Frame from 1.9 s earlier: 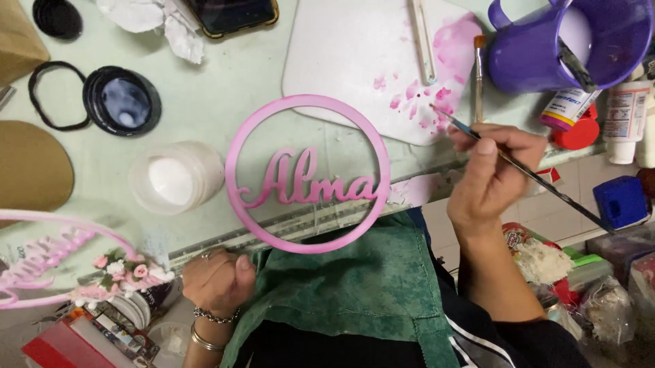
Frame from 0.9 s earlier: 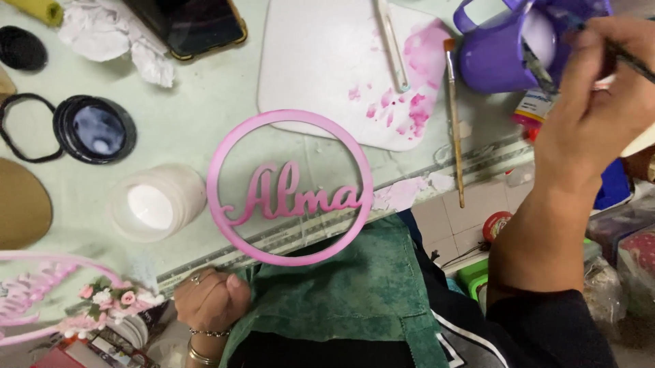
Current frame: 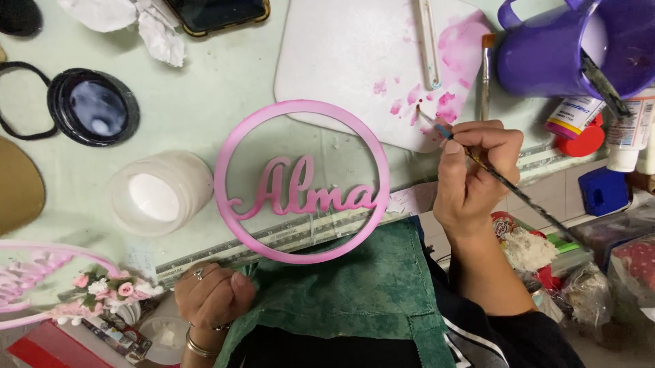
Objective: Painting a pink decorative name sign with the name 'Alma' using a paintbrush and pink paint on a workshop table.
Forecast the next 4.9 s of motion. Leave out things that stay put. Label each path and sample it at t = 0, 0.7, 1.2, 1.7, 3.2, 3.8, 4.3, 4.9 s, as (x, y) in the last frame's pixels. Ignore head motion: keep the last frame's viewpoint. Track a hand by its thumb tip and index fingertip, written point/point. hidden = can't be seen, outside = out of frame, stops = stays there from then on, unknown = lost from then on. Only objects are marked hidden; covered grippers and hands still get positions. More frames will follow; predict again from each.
thin black paintbrush with blue band: (499, 178) (501, 171) (505, 174) (500, 187) (514, 173) (389, 236) (372, 251) (369, 251)
left hand: (235, 272)/(231, 296) (235, 272)/(231, 297) (236, 273)/(233, 295) (236, 271)/(232, 296) (294, 272)/(310, 264) (279, 277)/(297, 273) (272, 275)/(294, 285) (271, 275)/(293, 286)
right hand: (460, 142)/(464, 140) (459, 135)/(463, 134) (465, 139)/(466, 137) (462, 144)/(465, 143) (471, 142)/(475, 133) (353, 229)/(354, 224) (322, 234)/(328, 229) (321, 238)/(326, 227)

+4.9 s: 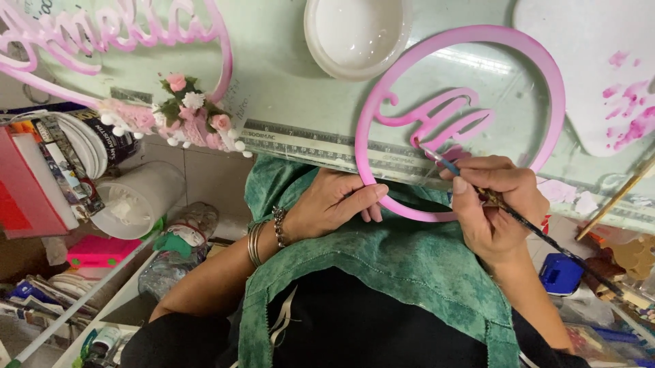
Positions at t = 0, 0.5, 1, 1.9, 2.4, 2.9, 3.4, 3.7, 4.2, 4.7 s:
pink round 'Alma' name sign: (461, 125) (474, 131) stops
thin black paintbrush with blue band: (517, 217) (533, 236) (508, 238) (524, 246) (542, 232) (539, 234) (529, 239) (532, 237) (530, 236) (528, 241)
right hand: (461, 180)/(462, 173) (489, 203)/(481, 204) (459, 198)/(460, 194) (470, 196)/(469, 196) (482, 189)/(473, 190) (474, 186)/(469, 185) (469, 190)/(466, 190) (473, 188)/(465, 188) (472, 185)/(466, 187) (468, 190)/(462, 193)

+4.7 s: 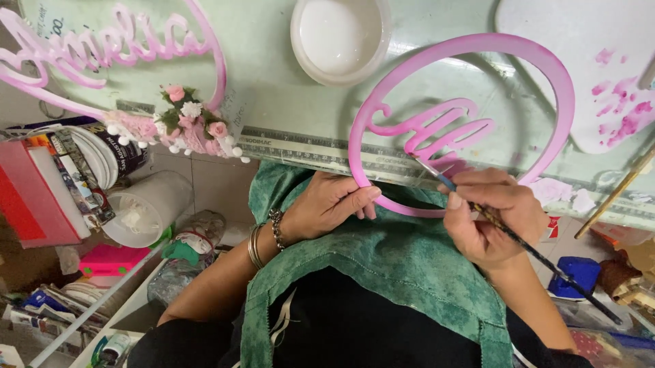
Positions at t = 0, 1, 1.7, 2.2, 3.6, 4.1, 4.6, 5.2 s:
thin black paintbrush with blue band: (515, 237) (504, 234) (506, 233) (499, 234) (539, 251) (511, 242) (512, 241) (518, 240)
right hand: (454, 189)/(450, 192) (451, 185)/(456, 186) (454, 187)/(456, 188) (451, 188)/(456, 189) (497, 213)/(487, 218) (468, 203)/(469, 205) stops

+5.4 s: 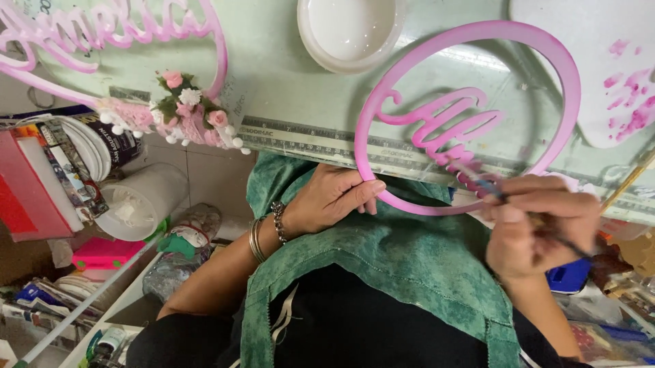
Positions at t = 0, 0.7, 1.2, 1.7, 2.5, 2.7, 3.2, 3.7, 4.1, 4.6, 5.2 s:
pink round 'Alma' name sign: (468, 122) (471, 124) (472, 123) (470, 123) (462, 133) (463, 141) (460, 141) stops
thin black paintbrush with blue band: (553, 233) (546, 195) (545, 198) (543, 199) (538, 206) (559, 168) (520, 152) (533, 162) (532, 159) (522, 166) (484, 191)
left hand: (379, 188)/(377, 206) (379, 187)/(377, 206) (380, 186)/(378, 206) (378, 187)/(377, 205) (371, 192)/(369, 209) (369, 194)/(363, 211) stops
right hand: (501, 203)/(499, 206) (511, 178)/(522, 174) (505, 177)/(494, 180) (495, 176)/(490, 177) (499, 183)/(488, 185) (532, 163)/(531, 158) (482, 142)/(484, 142) (495, 149)/(493, 150) (485, 148)/(489, 147) (476, 150)/(476, 151) (434, 164)/(441, 167)

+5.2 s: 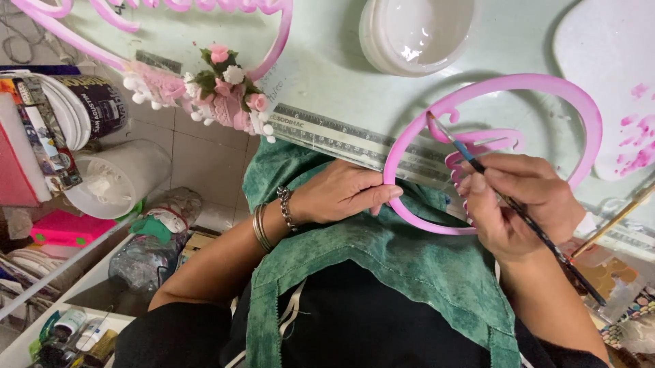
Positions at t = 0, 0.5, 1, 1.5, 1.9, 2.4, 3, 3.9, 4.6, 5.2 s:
pink round 'Alma' name sign: (492, 152) (492, 151) (492, 153) (494, 153) (493, 153) (493, 153) (497, 156) (464, 156) (477, 157) (467, 165)
thin black paintbrush with blue band: (517, 208) (519, 207) (513, 212) (518, 212) (515, 211) (517, 209) (601, 247) (634, 192) stops
flat paintbrush with wooden handle: (624, 213) (624, 213) (624, 213) (624, 213) (624, 213) (624, 213) (624, 213) (624, 213) (617, 220) (611, 226)
left hand: (393, 196)/(381, 212) (394, 196)/(380, 213) (394, 195)/(377, 215) (396, 194)/(379, 215) (397, 195)/(380, 215) (396, 194)/(380, 215) (397, 198)/(389, 211) (394, 198)/(396, 207) (391, 208)/(399, 198) (386, 219)/(395, 211)
right hand: (473, 176)/(475, 180) (466, 175)/(462, 184) (463, 174)/(458, 182) (484, 177)/(475, 188) (461, 181)/(463, 207) (465, 182)/(463, 209) (649, 254)/(616, 232) outside (652, 250)/(633, 237) (616, 292)/(614, 234)

